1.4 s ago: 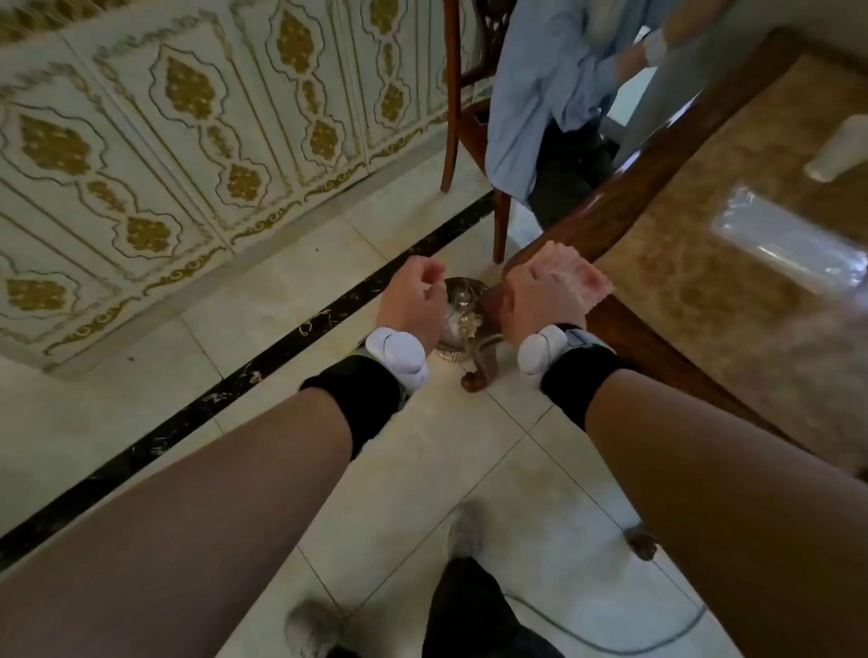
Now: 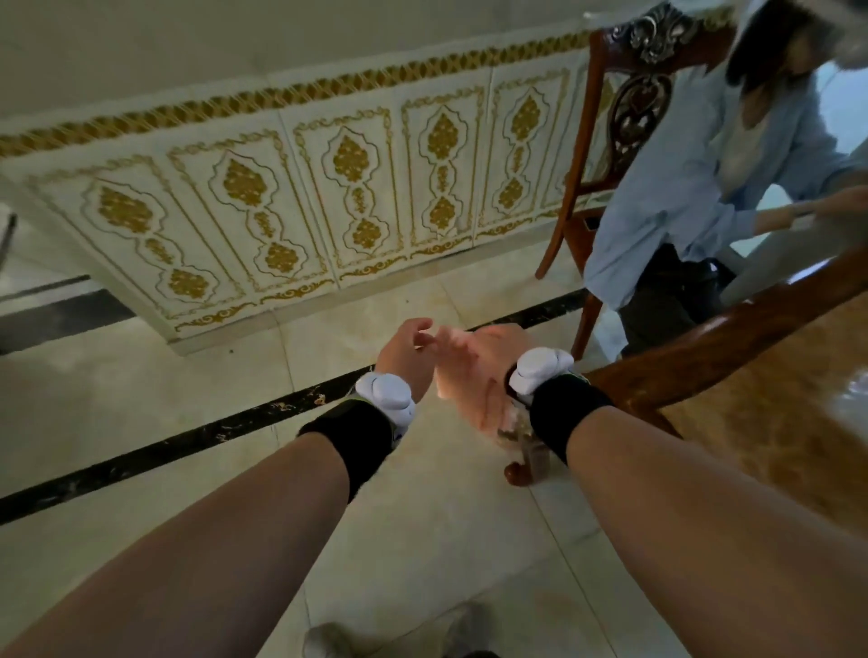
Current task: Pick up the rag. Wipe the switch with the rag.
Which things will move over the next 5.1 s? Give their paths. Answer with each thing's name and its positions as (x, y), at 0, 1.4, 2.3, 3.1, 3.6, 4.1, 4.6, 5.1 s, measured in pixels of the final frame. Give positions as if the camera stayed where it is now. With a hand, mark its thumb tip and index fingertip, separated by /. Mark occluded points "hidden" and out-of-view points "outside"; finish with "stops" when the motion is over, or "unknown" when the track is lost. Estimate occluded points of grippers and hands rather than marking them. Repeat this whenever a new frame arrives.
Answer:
pink rag: (469, 376) outside outside outside outside outside outside outside
left hand: (435, 340)/(430, 321) outside outside outside outside outside outside outside
right hand: (457, 339)/(460, 358) outside outside outside outside outside outside outside

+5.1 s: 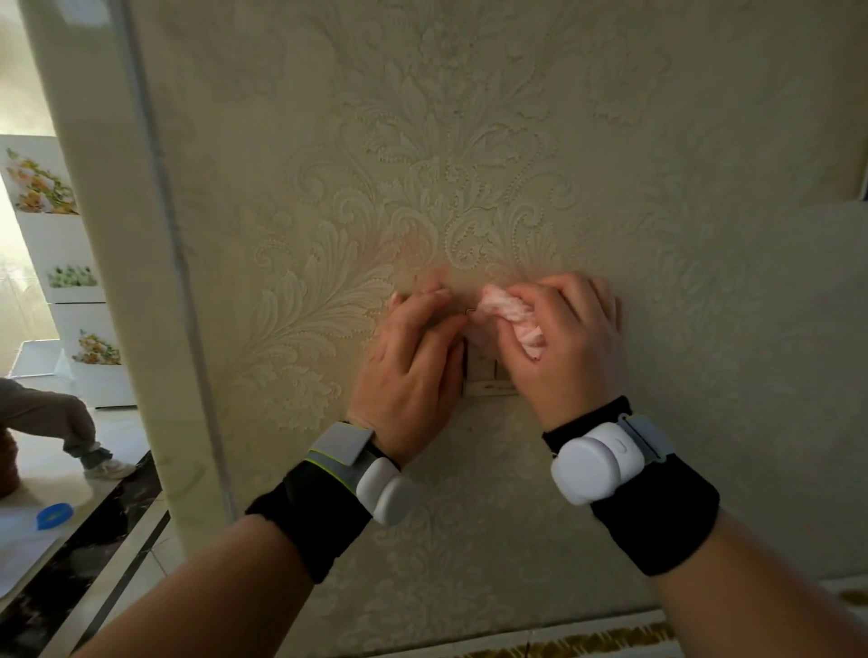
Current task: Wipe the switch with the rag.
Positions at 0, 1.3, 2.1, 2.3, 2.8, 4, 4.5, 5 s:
pink rag: (509, 317) (513, 315) (496, 332) (499, 333) (504, 337) (538, 333) (560, 328) (522, 311)
left hand: (446, 334)/(449, 313) (445, 338)/(453, 319) (441, 338)/(452, 331) (444, 341)/(452, 335) (446, 348)/(459, 343) (447, 349)/(455, 360) stops
right hand: (506, 310)/(519, 291) (508, 312)/(505, 289) (497, 322)/(485, 308) (502, 326)/(490, 311) (506, 327)/(492, 316) (528, 324)/(524, 309) (549, 322)/(547, 305) (507, 309)/(504, 295)

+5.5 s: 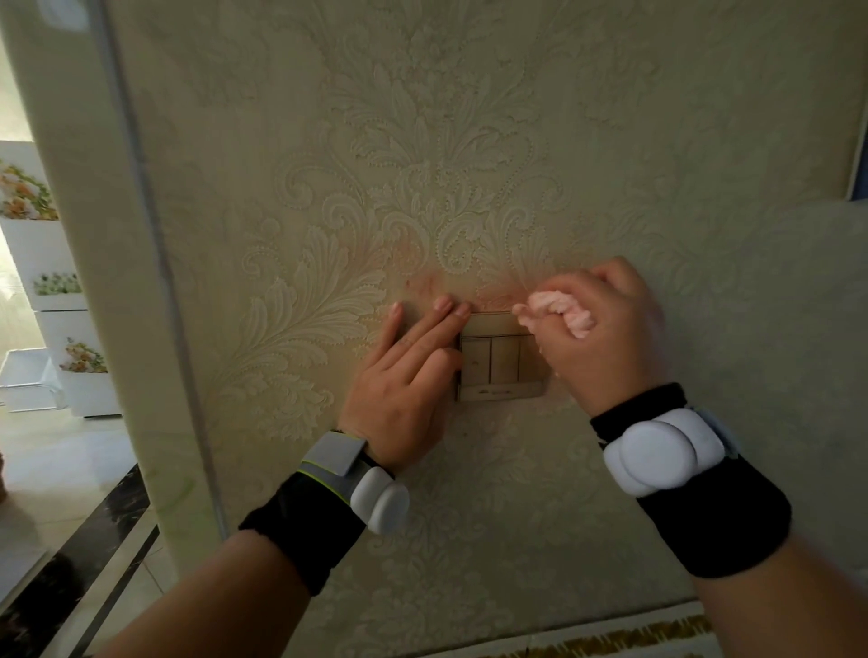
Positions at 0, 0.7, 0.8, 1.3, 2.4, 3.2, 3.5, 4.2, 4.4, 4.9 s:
pink rag: (556, 312) (567, 351) (573, 353) (564, 375) (561, 414) (516, 416) (517, 415) (483, 415) (472, 421) (462, 351)
left hand: (440, 353)/(447, 365) (439, 353)/(442, 372) (438, 355)/(443, 373) (437, 354)/(441, 376) (439, 353)/(442, 376) (441, 350)/(442, 378) (443, 352)/(441, 378) (434, 352)/(440, 375) (432, 353)/(438, 377) (424, 345)/(434, 336)
right hand: (532, 307)/(540, 297) (565, 338)/(559, 328) (569, 341)/(564, 328) (565, 356)/(550, 341) (547, 390)/(553, 390) (500, 410)/(510, 411) (494, 399)/(514, 404) (478, 409)/(478, 400) (468, 420)/(462, 402) (448, 345)/(464, 350)

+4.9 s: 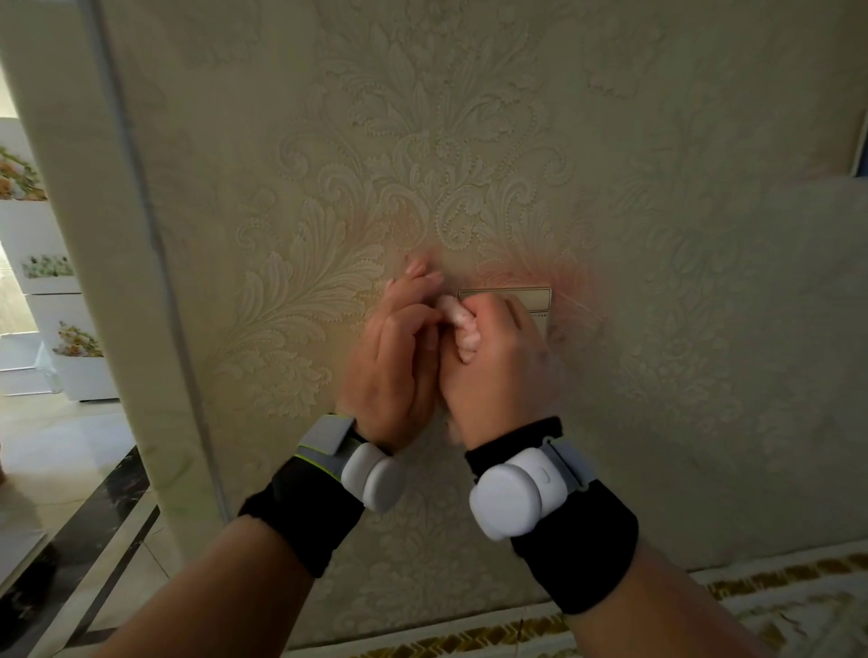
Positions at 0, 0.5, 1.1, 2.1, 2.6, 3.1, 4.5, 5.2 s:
pink rag: (461, 328) (459, 364) (516, 361) (494, 343) (486, 373) (479, 350) (510, 343) (506, 343)
left hand: (423, 321)/(433, 312) (428, 325)/(437, 316) (416, 327)/(435, 306) (434, 332)/(441, 309) (430, 331)/(441, 310) (437, 329)/(438, 284) (420, 334)/(440, 289) (423, 335)/(443, 291)
right hand: (447, 322)/(463, 327) (443, 344)/(467, 368) (529, 341)/(534, 323) (490, 340)/(491, 324) (490, 368)/(481, 356) (480, 341)/(471, 331) (499, 338)/(507, 327) (496, 339)/(505, 325)

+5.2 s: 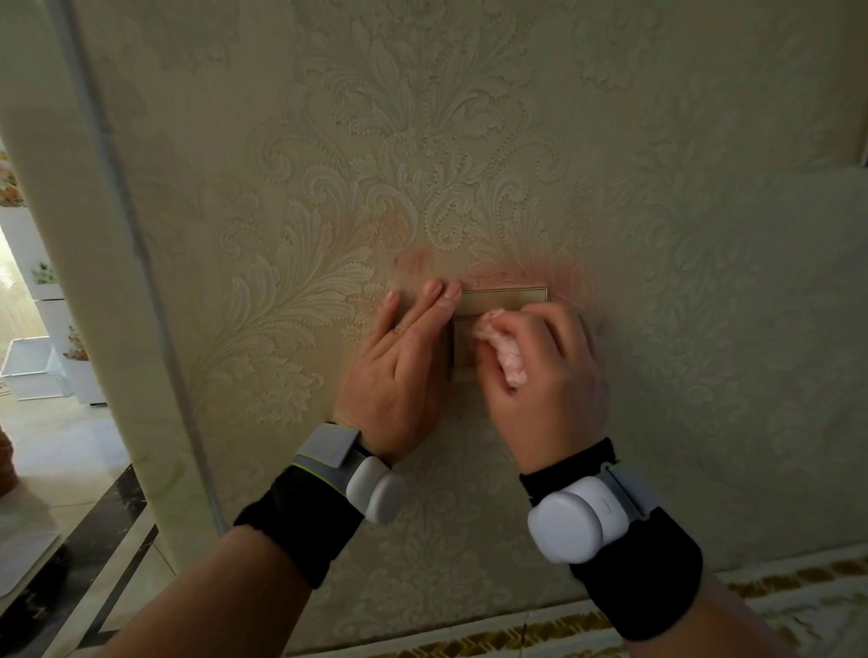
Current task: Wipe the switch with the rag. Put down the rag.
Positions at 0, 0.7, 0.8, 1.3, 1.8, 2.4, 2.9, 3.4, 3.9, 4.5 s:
pink rag: (500, 346) (514, 345) (523, 344) (556, 336) (520, 379) (509, 365) (493, 345) (528, 367) (522, 434) outside
left hand: (416, 338)/(434, 293) (411, 339)/(434, 292) (412, 339)/(434, 292) (412, 337)/(433, 293) (420, 336)/(434, 293) (417, 338)/(432, 294) (422, 337)/(433, 294) (416, 335)/(433, 291) (414, 351)/(438, 285) (582, 657)/outside
right hand: (490, 341)/(499, 327) (501, 337)/(515, 327) (513, 334)/(528, 324) (548, 328)/(563, 321) (501, 370)/(513, 359) (497, 355)/(509, 345) (490, 338)/(490, 328) (515, 361)/(530, 350) (545, 369)/(542, 383) (577, 623)/outside

